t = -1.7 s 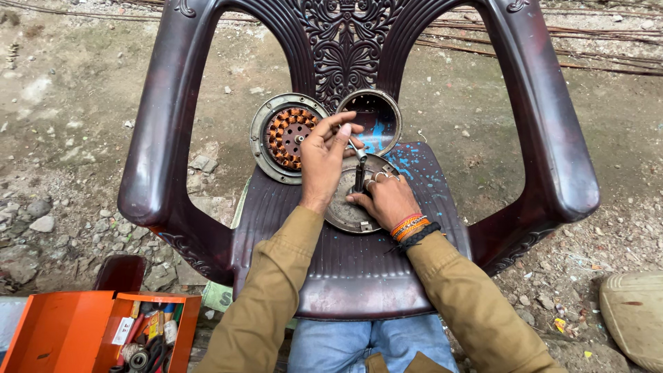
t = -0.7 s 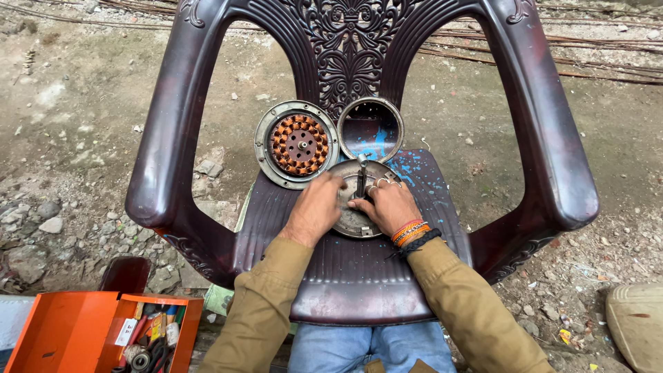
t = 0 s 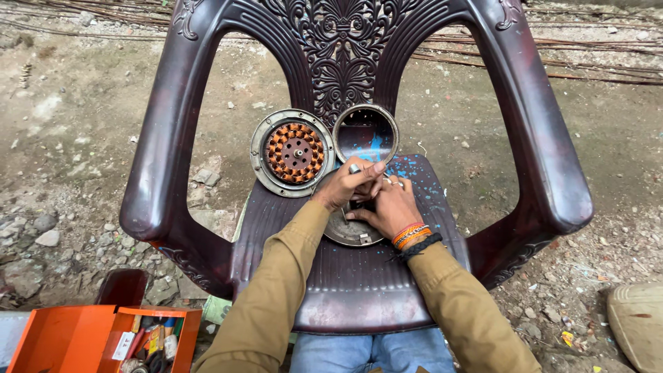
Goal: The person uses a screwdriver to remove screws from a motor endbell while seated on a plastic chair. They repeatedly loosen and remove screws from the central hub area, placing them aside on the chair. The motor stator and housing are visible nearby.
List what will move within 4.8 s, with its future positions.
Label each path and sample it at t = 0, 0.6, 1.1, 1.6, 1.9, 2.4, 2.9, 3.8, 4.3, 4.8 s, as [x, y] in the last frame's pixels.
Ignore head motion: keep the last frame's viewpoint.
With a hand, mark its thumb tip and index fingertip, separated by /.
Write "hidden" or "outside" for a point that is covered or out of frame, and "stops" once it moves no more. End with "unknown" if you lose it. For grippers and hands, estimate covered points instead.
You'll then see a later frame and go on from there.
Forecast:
left hand: [380, 165]/[371, 193] [381, 165]/[366, 191] [380, 161]/[360, 182] [375, 154]/[367, 181] [375, 153]/[365, 181] [382, 155]/[368, 183] [373, 153]/[370, 180] [372, 155]/[365, 185] [360, 150]/[365, 179] [365, 155]/[364, 175]
right hand: [350, 216]/[366, 200] [355, 213]/[367, 199] [353, 213]/[367, 198] [356, 207]/[373, 202] [356, 209]/[373, 202] [367, 206]/[377, 204] [361, 208]/[368, 206] [356, 218]/[372, 198] [366, 212]/[377, 211] [362, 218]/[378, 213]

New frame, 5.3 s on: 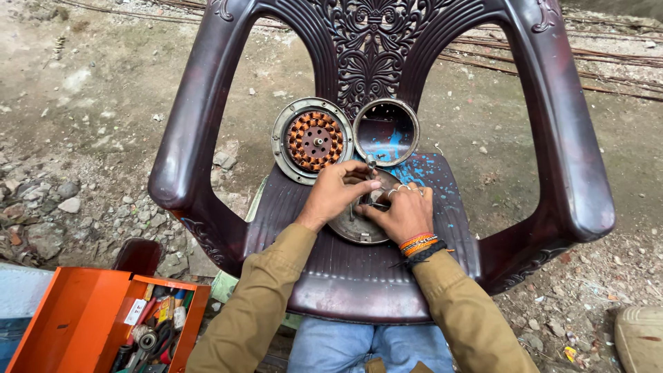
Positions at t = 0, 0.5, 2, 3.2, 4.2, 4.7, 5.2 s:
left hand: [378, 184]/[374, 175] [374, 177]/[377, 170] [369, 177]/[377, 173] [355, 198]/[357, 179] [379, 210]/[359, 187] [377, 210]/[370, 186] [382, 214]/[372, 186]
right hand: [357, 212]/[382, 203] [366, 204]/[375, 196] [384, 189]/[373, 186] [363, 196]/[370, 186] [369, 201]/[375, 189] stops

